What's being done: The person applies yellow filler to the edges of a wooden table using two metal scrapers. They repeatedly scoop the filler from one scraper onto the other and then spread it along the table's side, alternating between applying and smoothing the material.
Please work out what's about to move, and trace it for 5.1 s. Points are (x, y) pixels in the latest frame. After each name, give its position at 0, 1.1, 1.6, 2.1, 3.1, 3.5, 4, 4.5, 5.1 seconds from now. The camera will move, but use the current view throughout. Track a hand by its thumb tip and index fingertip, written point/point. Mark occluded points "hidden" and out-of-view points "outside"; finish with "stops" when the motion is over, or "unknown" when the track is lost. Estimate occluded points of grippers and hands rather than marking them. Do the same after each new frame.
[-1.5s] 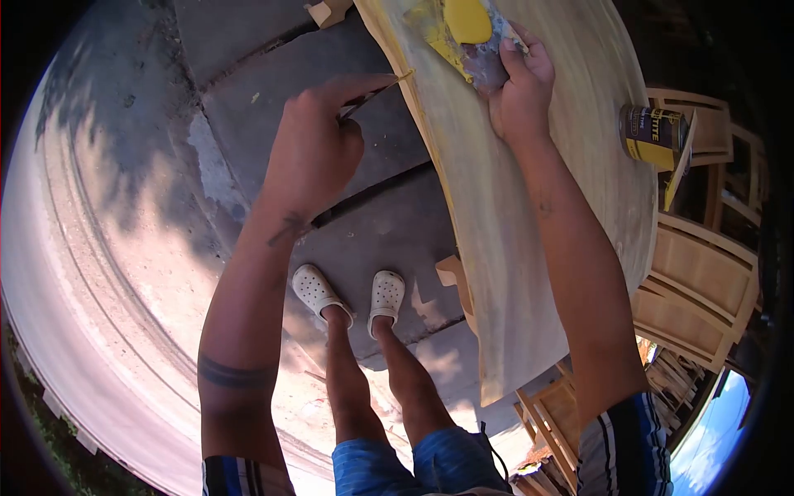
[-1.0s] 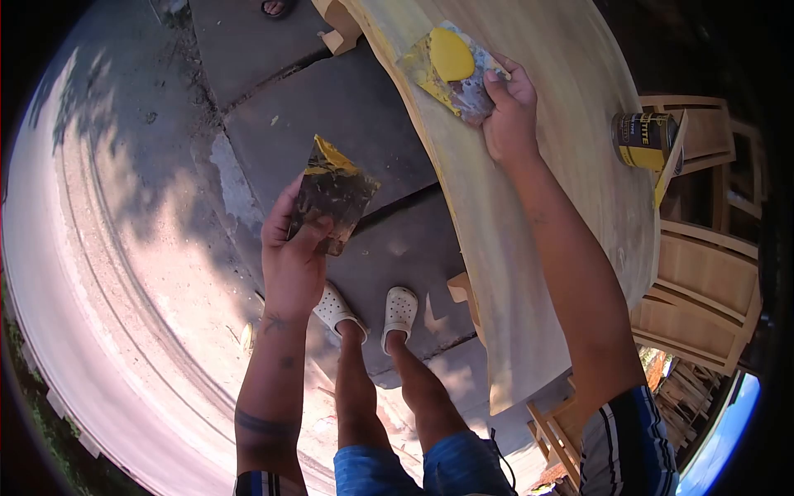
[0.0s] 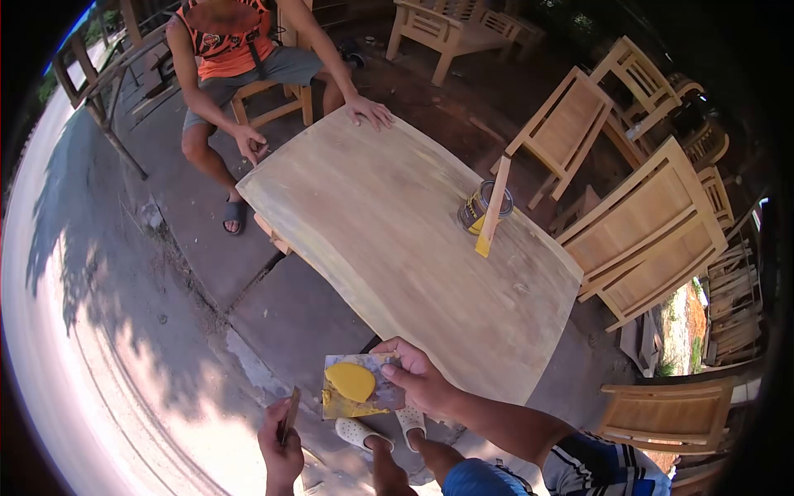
dark metal scraper with yellow-smeared corner: (290, 415) (281, 449) (291, 431) (303, 436) (272, 425) (309, 454) (367, 464) (393, 431) (400, 374)
metal scraper loaded with yellow filler: (362, 384) (338, 418) (348, 404) (347, 405) (356, 412) (367, 387) (417, 344) (411, 316) (416, 311)
left hand: (292, 437)/(290, 407) (287, 478)/(292, 457) (282, 462)/(292, 442) (303, 459)/(302, 442) (301, 444)/(318, 426) (296, 469)/(314, 444) (352, 479)/(361, 451) (392, 444)/(384, 425) (410, 390)/(398, 372)
right hand: (382, 369)/(372, 356) (358, 403)/(349, 388) (369, 394)/(362, 378) (367, 394)/(361, 379) (375, 401)/(369, 388) (387, 375)/(383, 361) (435, 337)/(428, 326) (421, 305)/(414, 301) (418, 308)/(413, 301)

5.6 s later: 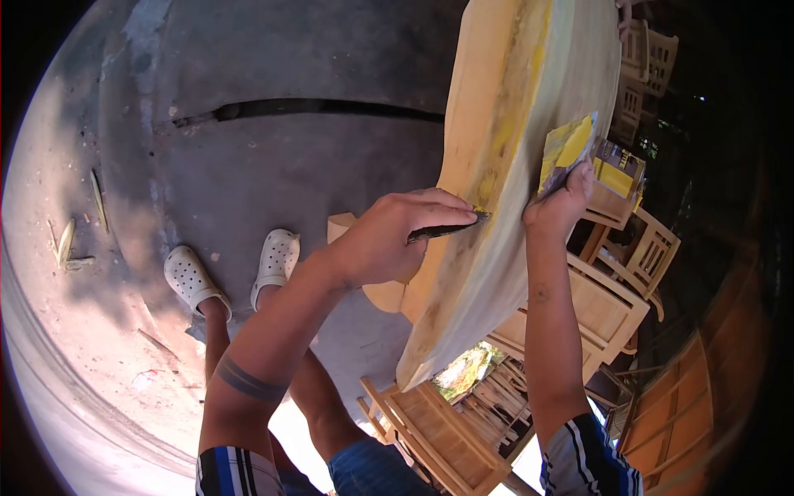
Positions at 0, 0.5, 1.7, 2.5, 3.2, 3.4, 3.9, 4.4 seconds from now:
dark metal scraper with yellow-smeared corner: (447, 228) (468, 201) (448, 128) (448, 63) (461, 59) (454, 37) (515, 2) outside
left hand: (414, 233)/(472, 216) (438, 229)/(488, 193) (438, 114)/(466, 100) (438, 48)/(462, 40) (448, 40)/(476, 32) (443, 28)/(470, 15) outside/(532, 3) outside

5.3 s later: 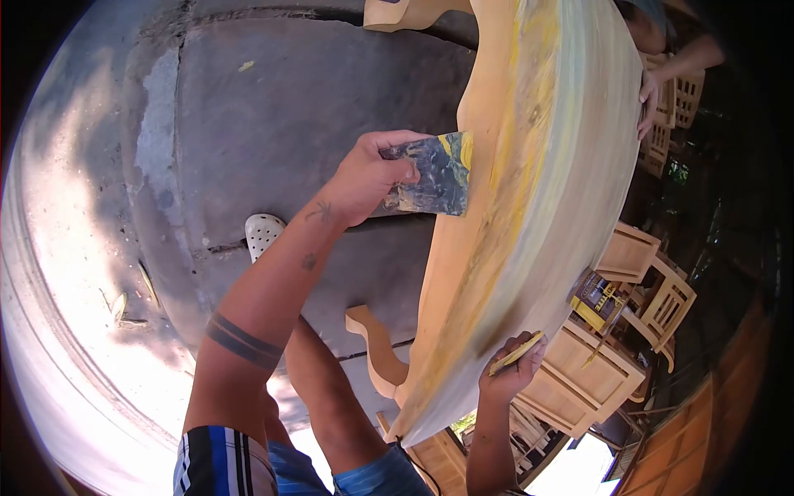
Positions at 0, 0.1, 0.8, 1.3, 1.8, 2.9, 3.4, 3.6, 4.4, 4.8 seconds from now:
dark metal scraper with yellow-smeared corner: (429, 174) (434, 150) (471, 139) (435, 209) (431, 88) (462, 237) (488, 190) (458, 270) (386, 439) (360, 493)
metal scraper loaded with yellow filler: (517, 353) (545, 327) (548, 291) (547, 294) (543, 295) (546, 288) (544, 289) (552, 287) (471, 402) (412, 454)
left hand: (416, 174)/(438, 146) (419, 167)/(451, 135) (432, 161)/(497, 130) (417, 199)/(452, 179) (417, 98)/(452, 63) (416, 246)/(471, 232) (442, 205)/(504, 186) (422, 293)/(473, 276) (374, 441)/(396, 439) (352, 495)/(362, 495)
right hand: (536, 348)/(530, 339) (563, 325)/(556, 314) (574, 285)/(569, 274) (572, 286)/(566, 277) (572, 285)/(567, 276) (574, 284)/(567, 273) (572, 287)/(565, 275) (574, 286)/(568, 274) (480, 407)/(478, 398) (442, 457)/(435, 449)

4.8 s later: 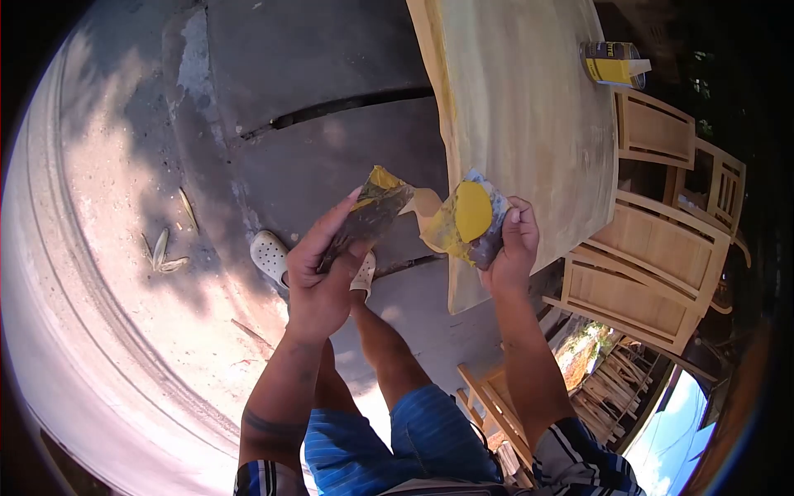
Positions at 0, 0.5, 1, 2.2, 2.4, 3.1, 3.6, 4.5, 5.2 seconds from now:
dark metal scraper with yellow-smeared corner: (367, 217) (383, 253) (384, 277) (437, 141) (436, 199) (404, 135) (407, 130) (433, 124) (417, 106)
metal scraper loaded with yellow filler: (471, 219) (475, 261) (468, 250) (526, 120) (528, 121) stops
left hand: (360, 251)/(363, 197) (367, 286)/(406, 255) (395, 316)/(430, 287) (436, 183)/(445, 137) (419, 225)/(440, 192) (395, 137)/(417, 110) (399, 138)/(419, 109) (425, 155)/(435, 113) (396, 119)/(429, 99)
right hand: (516, 209)/(503, 202) (529, 245)/(514, 238) (522, 240)/(509, 233) (545, 125)/(536, 118) (545, 124)/(539, 115) stops

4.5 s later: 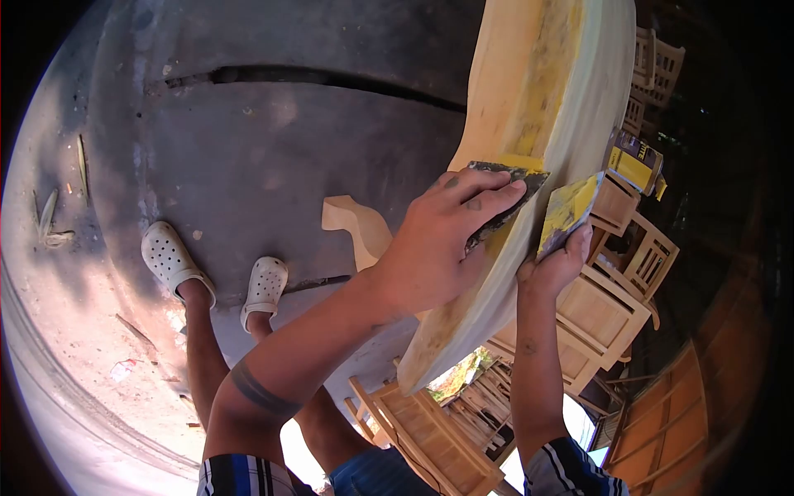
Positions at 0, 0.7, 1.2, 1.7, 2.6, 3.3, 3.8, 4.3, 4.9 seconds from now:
dark metal scraper with yellow-smeared corner: (502, 196) (491, 156) (439, 309) (421, 294) (391, 354) (383, 354) (380, 362) (380, 394) (368, 363)
metal scraper loaded with yellow filler: (568, 215) (571, 214) (577, 205) (575, 198) stops
left hand: (464, 231)/(519, 186) (444, 158)/(515, 157) (421, 329)/(457, 318) (388, 301)/(444, 290) (364, 348)/(409, 351) (355, 360)/(398, 354) (358, 371)/(397, 355) (361, 396)/(399, 397) (354, 372)/(382, 359)

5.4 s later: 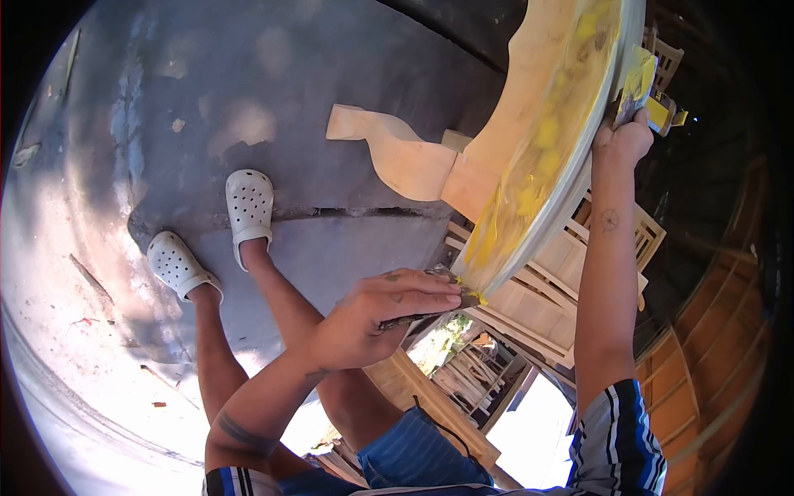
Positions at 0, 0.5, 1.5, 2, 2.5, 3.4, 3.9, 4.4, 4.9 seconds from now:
dark metal scraper with yellow-smeared corner: (432, 300) (441, 236) (465, 245) (452, 273) (459, 275) (446, 300) (448, 237) (473, 169) (478, 216)
metal scraper loaded with yellow filler: (635, 86) (641, 86) (639, 85) (637, 85) (637, 87) (637, 89) (639, 88) (636, 96) (603, 171)
left hand: (399, 315)/(458, 297) (413, 249)/(465, 234) (424, 245)/(490, 235) (424, 309)/(477, 297) (421, 286)/(489, 282) (409, 333)/(464, 317) (396, 260)/(468, 236) (424, 183)/(500, 164) (441, 215)/(506, 221)
right hand: (642, 107)/(634, 90) (645, 109)/(637, 92) (645, 107)/(638, 90) (645, 107)/(638, 90) (644, 107)/(642, 96) (643, 109)/(638, 94) (641, 111)/(637, 98) (642, 113)/(638, 102) (612, 195)/(605, 177)

